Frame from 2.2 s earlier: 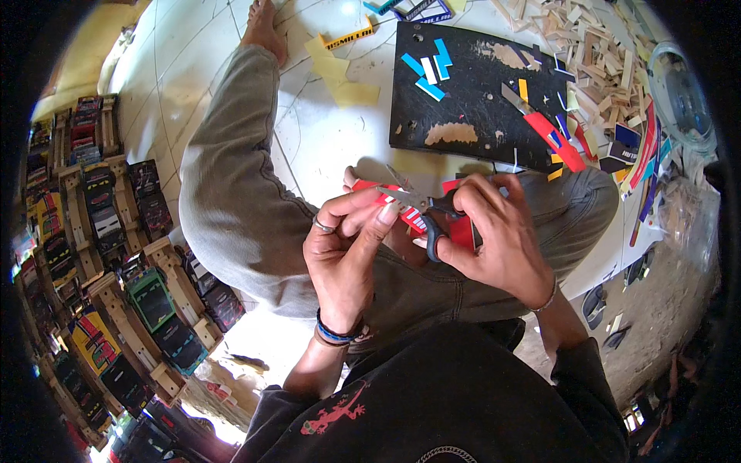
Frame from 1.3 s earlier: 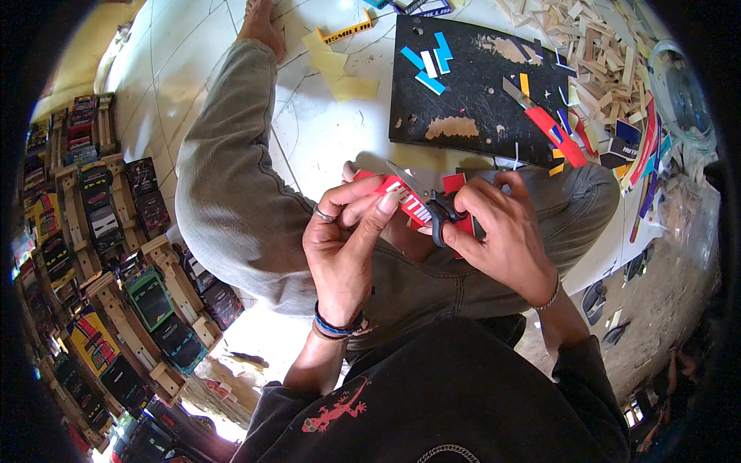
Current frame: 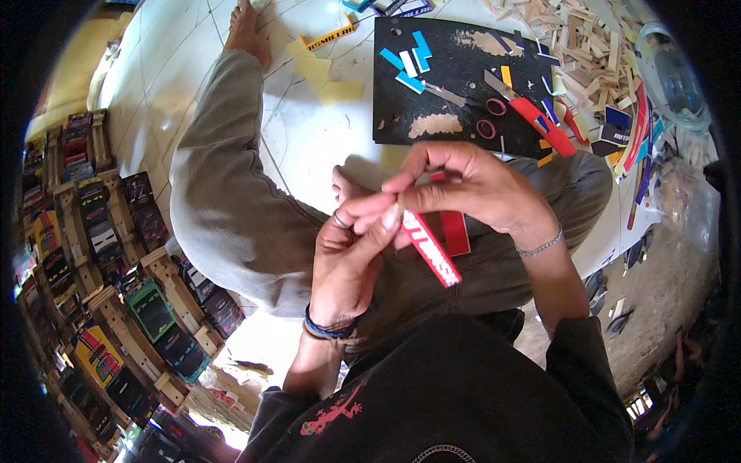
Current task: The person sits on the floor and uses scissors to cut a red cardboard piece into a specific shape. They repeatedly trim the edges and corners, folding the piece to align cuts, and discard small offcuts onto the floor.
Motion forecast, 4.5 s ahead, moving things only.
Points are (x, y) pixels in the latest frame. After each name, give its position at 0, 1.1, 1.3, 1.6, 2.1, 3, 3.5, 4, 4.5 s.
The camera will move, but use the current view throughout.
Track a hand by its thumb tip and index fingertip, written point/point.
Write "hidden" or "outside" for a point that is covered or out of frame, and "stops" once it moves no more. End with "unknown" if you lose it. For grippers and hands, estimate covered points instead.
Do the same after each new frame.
scissors with black and red handles: (472, 106) (472, 106) (472, 106) (472, 106) (472, 106) (508, 139) (514, 205) (492, 207) (454, 221)
red U-shaped frame with white lettering: (426, 243) (435, 199) (453, 216) (433, 240) (419, 166) (420, 66) stops
red sticker sheet: (453, 226) (453, 226) (453, 226) (453, 226) (453, 226) (453, 226) (438, 214) (426, 163) (454, 158)
left hand: (381, 220)/(386, 197) (440, 217)/(405, 170) (449, 235)/(428, 186) (449, 262)/(447, 202) (455, 202)/(479, 177) (435, 141)/(451, 126) (447, 205)/(418, 181) (385, 174)/(392, 160) (418, 176)/(408, 160)
right hand: (407, 201)/(393, 192) (459, 206)/(457, 169) (474, 217)/(467, 189) (477, 249)/(472, 229) (483, 183)/(483, 170) (514, 158)/(528, 151) (521, 216)/(504, 218) (481, 235)/(479, 217) (441, 257)/(453, 223)

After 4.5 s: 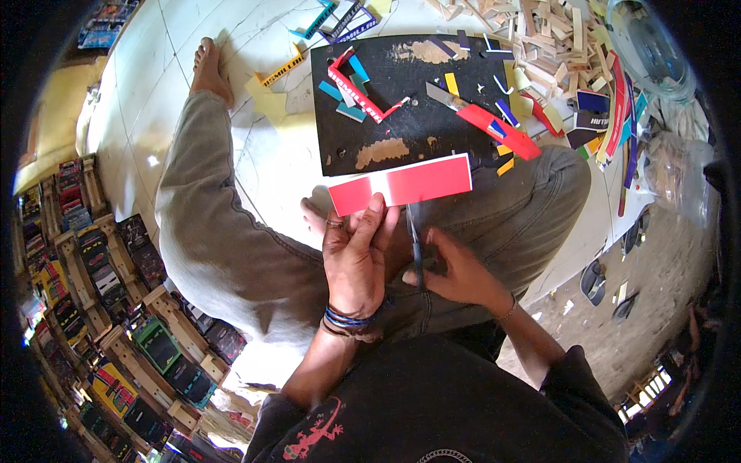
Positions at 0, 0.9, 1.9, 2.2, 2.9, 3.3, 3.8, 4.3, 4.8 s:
scissors with black and red handles: (416, 243) (409, 241) (411, 235) (412, 231) (457, 167) (471, 130) (461, 138) (449, 157) (449, 157)
red sticker sheet: (401, 184) (398, 193) (395, 196) (369, 206) (364, 183) (369, 200) (349, 222) (333, 225) (331, 231)
red rectangular sticker offcut: hidden hidden hidden (446, 190) (425, 143) stops
left hand: (368, 208)/(357, 193) (375, 216)/(365, 201) (379, 211)/(371, 200) (384, 213)/(373, 200) (385, 190)/(355, 165) (400, 208)/(324, 158) (387, 220)/(323, 169) (378, 225)/(320, 183) (373, 224)/(336, 181)
right hand: (408, 278)/(419, 243) (400, 270)/(407, 234) (403, 262)/(416, 245) (401, 258)/(416, 241) (443, 191)/(462, 178) (479, 156)/(494, 147) (479, 159)/(482, 148) (393, 223)/(392, 202) (394, 217)/(390, 205)

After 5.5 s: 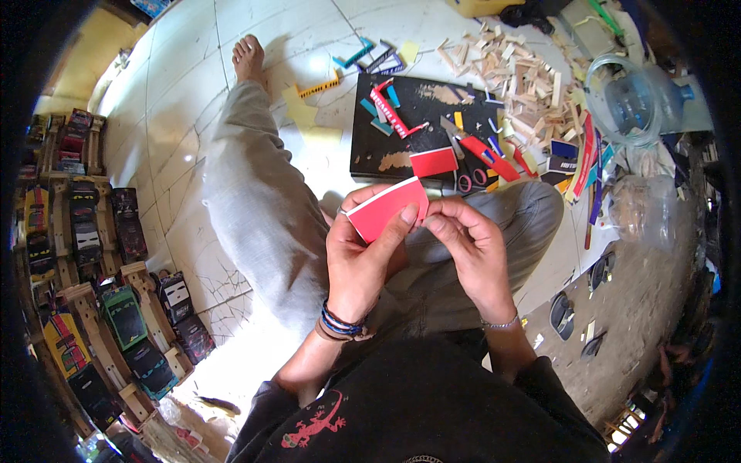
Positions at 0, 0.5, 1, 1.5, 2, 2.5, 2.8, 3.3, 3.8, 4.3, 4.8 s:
red sticker sheet: (387, 208) (379, 263) (319, 256) (241, 244) (259, 272) (290, 222) (304, 186) (313, 162) (315, 151) (303, 148) (379, 131)
pale yellow backing paper: hidden hidden hidden hidden hidden hidden hidden hidden (334, 176) (347, 159) (400, 47)
left hand: (408, 214)/(394, 192) (404, 266)/(377, 232) (346, 268)/(337, 247) (265, 252)/(243, 233) (293, 280)/(265, 261) (328, 227)/(310, 196) (337, 191)/(318, 158) (326, 173)/(307, 148) (328, 170)/(312, 146) (287, 170)/(277, 164) (353, 150)/(340, 142)
right hand: (432, 220)/(423, 210) (430, 263)/(431, 251) (380, 265)/(377, 257) (284, 244)/(286, 233) (326, 283)/(329, 268) (363, 218)/(367, 202) (373, 187)/(372, 174) (366, 151)/(357, 148) (339, 138)/(332, 130) (361, 111)/(357, 108) (363, 75)/(350, 79)

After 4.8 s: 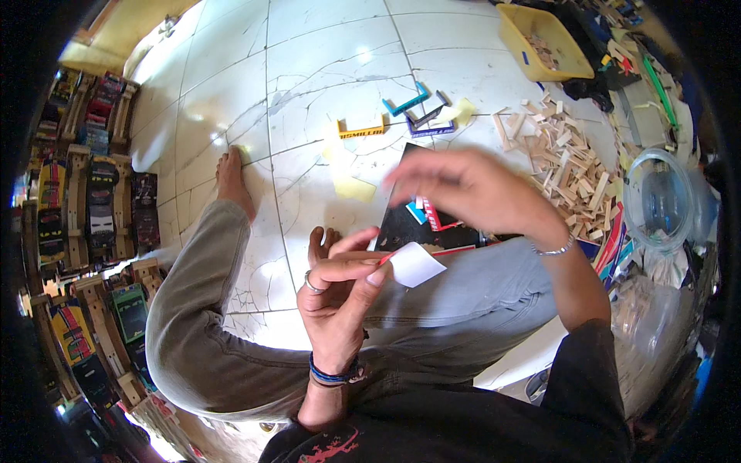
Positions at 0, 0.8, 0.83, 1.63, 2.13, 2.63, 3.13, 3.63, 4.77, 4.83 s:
red U-shaped frame with white lettering: (432, 214) (432, 214) (432, 214) (393, 198) (341, 196) (375, 240) (336, 214) (334, 207) (333, 200) (333, 200)
red sticker sheet: (412, 264) (427, 221) (428, 202) (390, 103) (402, 116) (398, 143) (401, 141) (413, 124) (392, 235) (393, 236)
left hand: (383, 274)/(372, 269) (373, 230)/(362, 197) (376, 220)/(364, 187) (407, 233)/(394, 210) (378, 247)/(360, 219) (397, 257)/(367, 233) (386, 261)/(329, 228) (329, 250)/(311, 214) (333, 254)/(341, 218) (335, 255)/(341, 218)
right hand: (412, 184)/(397, 175) (420, 190)/(397, 200) (427, 172)/(402, 179) (418, 207)/(405, 97) (407, 221)/(418, 112) (406, 230)/(415, 137) (403, 226)/(421, 137) (419, 206)/(422, 137) (396, 229)/(404, 219) (397, 229)/(403, 218)

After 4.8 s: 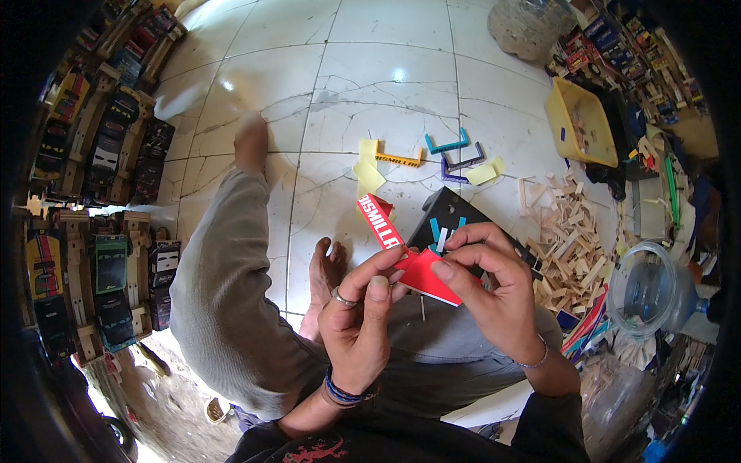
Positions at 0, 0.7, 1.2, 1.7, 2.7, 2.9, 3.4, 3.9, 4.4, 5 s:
red U-shaped frame with white lettering: (381, 226) (378, 225) (376, 226) (375, 228) (384, 223) (380, 214) (350, 253) (393, 281) (413, 257) (342, 260)
red sticker sheet: (431, 277) (439, 281) (439, 284) (436, 283) (415, 277) (445, 276) (441, 275) (426, 258) (430, 268) (393, 255)
left hand: (381, 283)/(390, 248) (414, 287)/(397, 252) (411, 285)/(398, 258) (410, 282)/(392, 258) (390, 281)/(352, 236) (403, 306)/(352, 220) (398, 284)/(367, 233) (391, 284)/(378, 248) (395, 281)/(381, 245) (369, 249)/(352, 222)

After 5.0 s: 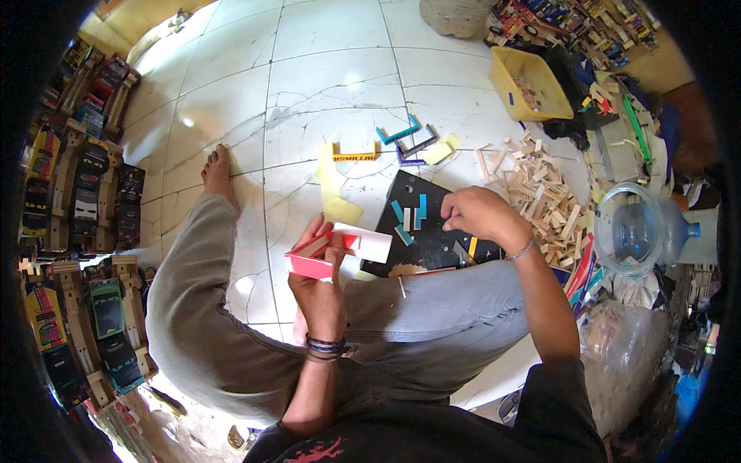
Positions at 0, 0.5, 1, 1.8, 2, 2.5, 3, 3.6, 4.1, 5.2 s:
scissors with black and red handles: hidden hidden hidden (434, 219) (437, 222) (435, 224) (403, 301) (399, 329) (409, 323) (401, 317)
red U-shaped frame with white lettering: (314, 256) (329, 272) (333, 265) (330, 261) (317, 275) (310, 258) (277, 278) (351, 287) (352, 269) (363, 252)
red sticker sheet: (360, 242) (373, 248) (377, 253) (361, 271) (359, 265) (342, 279) (314, 294) (325, 307) (328, 316) (335, 315)
left hand: (335, 240)/(316, 220) (351, 244)/(335, 228) (351, 248)/(328, 230) (331, 250)/(320, 236) (332, 249)/(326, 229) (328, 251)/(302, 236) (311, 288)/(277, 261) (321, 287)/(306, 259) (321, 297)/(309, 264) (325, 291)/(311, 260)
right hand: (448, 224)/(452, 217) (478, 258)/(483, 246) (465, 265)/(483, 252) (427, 233)/(448, 223) (438, 239)/(454, 228) (442, 239)/(452, 228) (411, 319)/(407, 307) (411, 355)/(416, 328) (424, 352)/(427, 323) (424, 349)/(432, 318)

